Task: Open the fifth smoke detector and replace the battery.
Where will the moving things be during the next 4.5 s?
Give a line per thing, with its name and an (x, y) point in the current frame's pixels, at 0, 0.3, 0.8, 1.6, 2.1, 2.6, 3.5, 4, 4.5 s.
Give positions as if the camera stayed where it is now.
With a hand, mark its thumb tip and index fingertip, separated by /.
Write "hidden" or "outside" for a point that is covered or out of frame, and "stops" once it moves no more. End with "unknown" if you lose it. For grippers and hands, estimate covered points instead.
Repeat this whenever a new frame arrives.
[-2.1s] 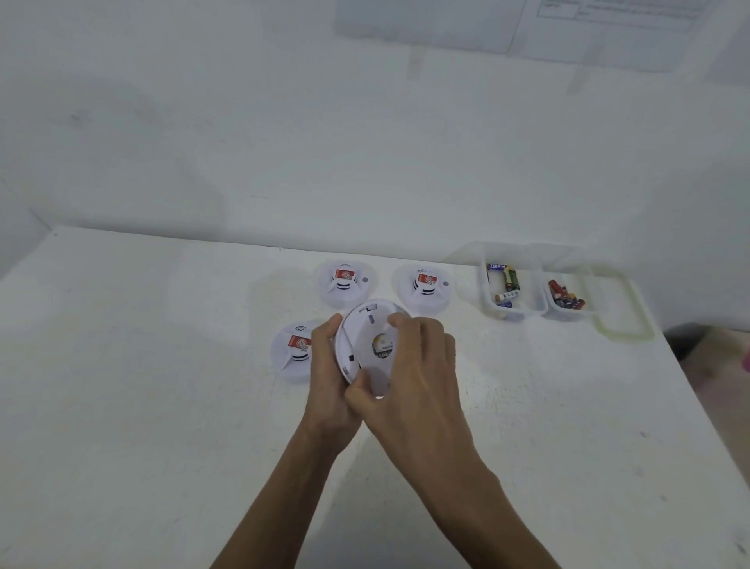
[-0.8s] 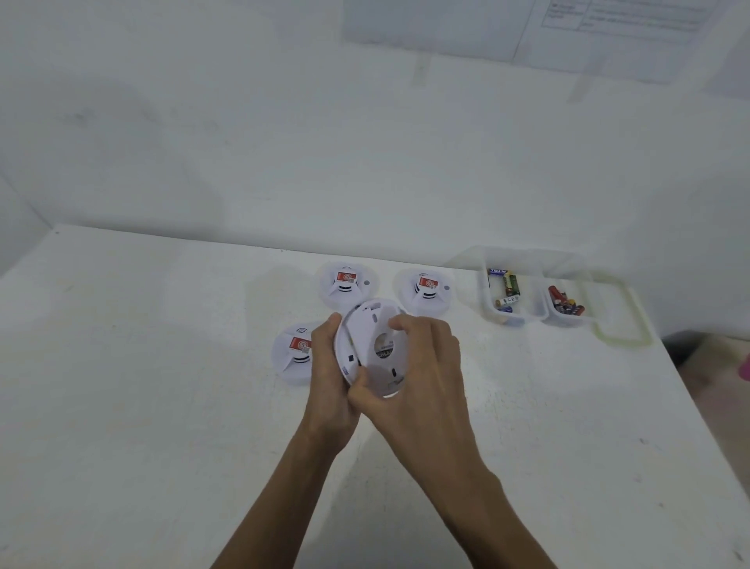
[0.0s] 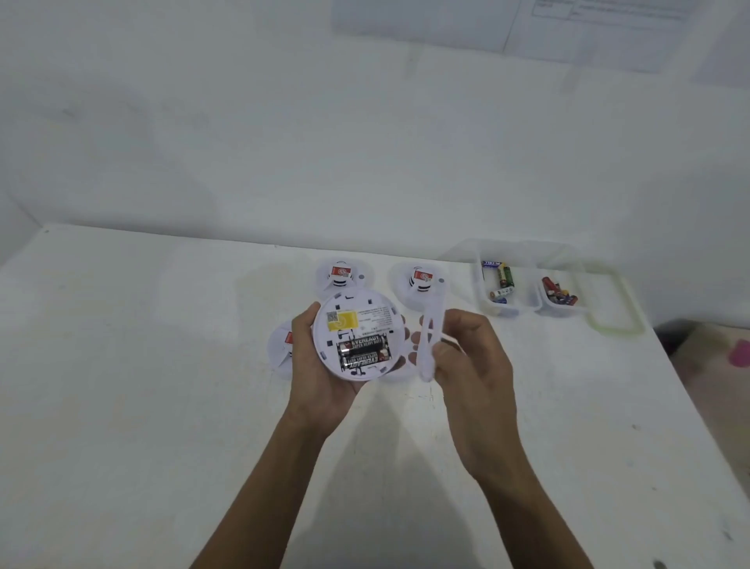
white round smoke detector: (359, 334) (356, 335) (355, 344) (365, 350) (361, 353) (361, 360) (355, 344) (351, 336) (346, 332)
white detector mounting plate: (431, 330) (446, 380) (434, 427) (434, 439) (434, 446) stops
black AA battery: (362, 344) (362, 344) (362, 344) (362, 344) (357, 364) (380, 374) (411, 325) (408, 341) (404, 355)
black AA battery: (364, 359) (364, 359) (364, 359) (364, 359) (364, 359) (364, 359) (364, 359) (364, 359) (347, 365)
left hand: (326, 309)/(360, 296) (329, 307)/(371, 296) (330, 315)/(376, 308) (334, 322)/(376, 310) (339, 323)/(382, 324) (337, 325)/(382, 329) (324, 316)/(366, 306) (312, 312)/(351, 295) (305, 310)/(345, 291)
right hand: (428, 346)/(428, 323) (449, 376)/(445, 371) (447, 421)/(454, 433) (386, 368)/(394, 360) (369, 365)/(359, 361) (367, 367)/(357, 372) (401, 333)/(391, 335) (375, 352)/(381, 356) (362, 344)/(371, 338)

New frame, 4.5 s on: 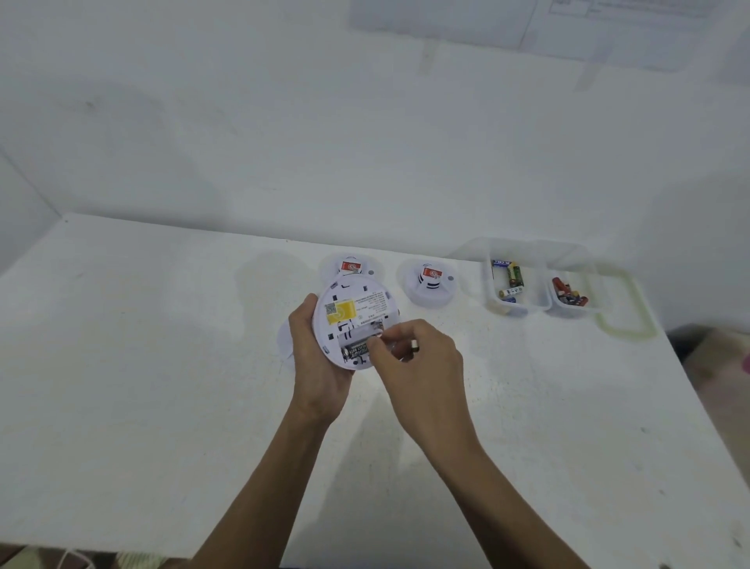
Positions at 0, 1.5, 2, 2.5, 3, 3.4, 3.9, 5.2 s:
white round smoke detector: (356, 323) (398, 326) (465, 300) (515, 310) (541, 314) (522, 309) (501, 307) (493, 311)
black AA battery: (414, 345) (504, 313) (590, 270) (577, 281) hidden hidden hidden hidden
black AA battery: (360, 348) (490, 308) (590, 265) (587, 284) hidden hidden hidden hidden
left hand: (317, 300)/(356, 282) (365, 299)/(408, 288) (442, 271)/(476, 274) (487, 284)/(524, 276) (539, 287)/(537, 284) (520, 281)/(512, 279) (502, 279)/(486, 280) (481, 291)/(489, 284)
right hand: (372, 334)/(381, 329) (473, 308)/(473, 293) (576, 274)/(574, 267) (571, 288)/(565, 285) (589, 275)/(578, 271) (557, 258)/(543, 255) (525, 266)/(515, 264) (491, 274)/(502, 273)

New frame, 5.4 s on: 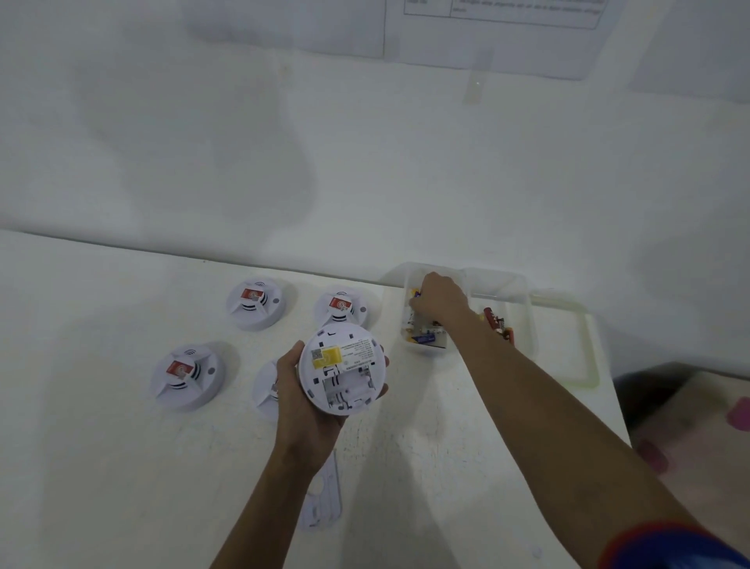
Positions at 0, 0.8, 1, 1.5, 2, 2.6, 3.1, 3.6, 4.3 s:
white round smoke detector: (342, 368) (305, 369) (269, 375) (198, 386) (152, 397) (165, 388) (177, 387) (136, 380) (164, 369)
blue and yellow AA battery: (416, 294) (379, 306) (308, 332) (114, 416) (56, 439) (79, 419) (94, 416) (19, 424) (19, 424)
blue and yellow AA battery: hidden hidden (325, 358) (105, 456) (43, 484) hidden hidden outside outside
left hand: (312, 350)/(357, 333) (268, 339)/(317, 333) (231, 349)/(284, 339) (165, 352)/(210, 345) (140, 351)/(159, 360) (147, 348)/(172, 356) (176, 335)/(194, 350) (111, 346)/(132, 361) (139, 337)/(152, 339)
right hand: (419, 301)/(427, 300) (391, 295)/(388, 287) (339, 317)/(346, 302) (203, 386)/(190, 368) (156, 408)/(137, 396) (176, 412)/(155, 395) (191, 407)/(173, 397) (158, 399)/(152, 375) (168, 376)/(155, 347)

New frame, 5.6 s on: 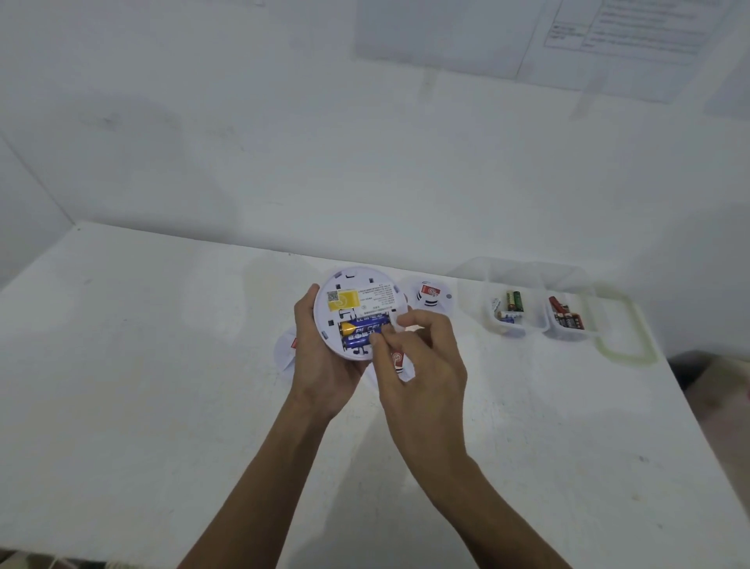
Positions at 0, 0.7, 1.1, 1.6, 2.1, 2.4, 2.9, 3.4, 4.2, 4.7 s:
white round smoke detector: (360, 313) (359, 332) (365, 353) (368, 363) (381, 364) (382, 362) (378, 358) (374, 357) (379, 354) (395, 355)
white detector mounting plate: (437, 446) (437, 446) (432, 442) (444, 418) (422, 378) (400, 366) (388, 360) (381, 358) (388, 353) hidden
blue and yellow AA battery: (367, 338) (371, 385) (371, 385) (371, 385) (371, 385) hidden hidden hidden hidden hidden
left hand: (322, 300)/(361, 290) (325, 309)/(361, 294) (333, 327)/(374, 318) (336, 347)/(377, 334) (346, 336)/(379, 334) (347, 335)/(390, 329) (345, 334)/(386, 324) (339, 333)/(375, 325) (346, 327)/(389, 320) (363, 332)/(372, 317)
right hand: (370, 339)/(381, 329) (436, 371)/(437, 356) (416, 441)/(452, 432) (440, 425)/(453, 440) (397, 373)/(421, 346) (366, 372)/(401, 336) (364, 372)/(383, 340) (357, 373)/(381, 340) (366, 367)/(387, 330) (426, 347)/(413, 336)

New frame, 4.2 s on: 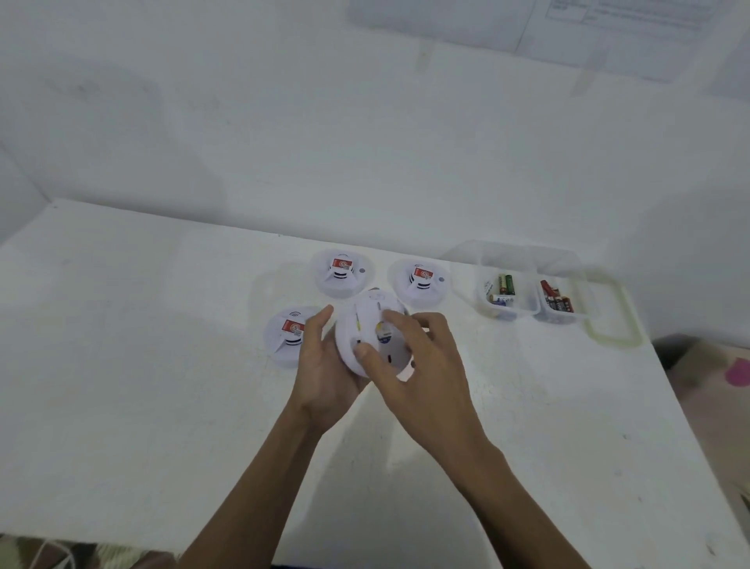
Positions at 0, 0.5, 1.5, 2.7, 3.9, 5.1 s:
white round smoke detector: (373, 334) (388, 337) (388, 335) (387, 338) (380, 337) (251, 259)
left hand: (339, 308)/(383, 300) (356, 313)/(366, 298) (358, 321)/(363, 299) (357, 325)/(363, 302) (347, 323)/(354, 301) (224, 258)/(231, 256)
right hand: (360, 347)/(381, 311) (420, 328)/(407, 317) (420, 334)/(417, 304) (419, 336)/(416, 306) (430, 324)/(407, 315) (281, 268)/(267, 258)

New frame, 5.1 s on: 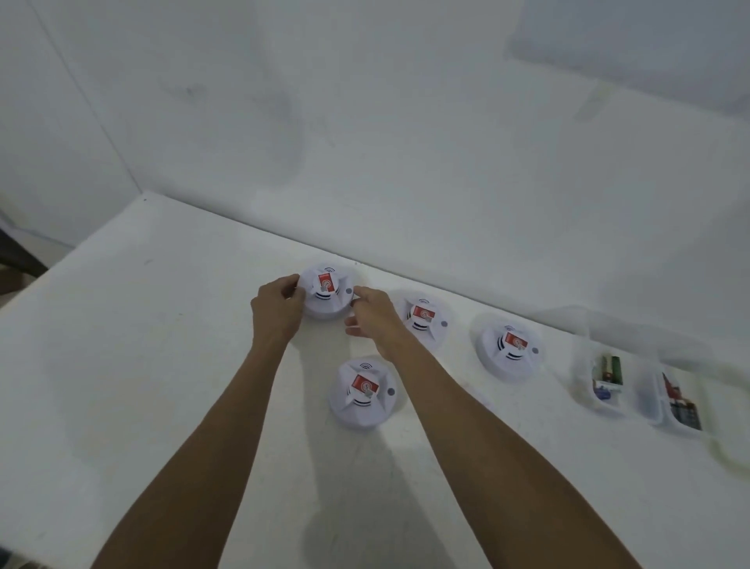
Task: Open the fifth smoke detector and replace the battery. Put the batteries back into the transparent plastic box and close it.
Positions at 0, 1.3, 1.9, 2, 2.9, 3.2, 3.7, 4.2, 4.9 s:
transparent plastic battery box: (615, 370) (615, 370) (615, 370) (615, 370) (631, 415) (633, 491) outside outside outside
clear lid with green rim: (729, 422) (729, 422) (729, 422) (729, 422) outside outside (717, 532) (702, 548) (643, 558)
left hand: (300, 290)/(307, 287) (603, 366)/(608, 353) (602, 381)/(607, 355) (593, 379)/(604, 354) (575, 405)/(566, 386) (568, 448)/(563, 431) (543, 512)/(557, 509) (567, 480)/(581, 474) (608, 549)/(623, 517)
right hand: (359, 312)/(344, 295) outside outside outside outside outside outside outside outside

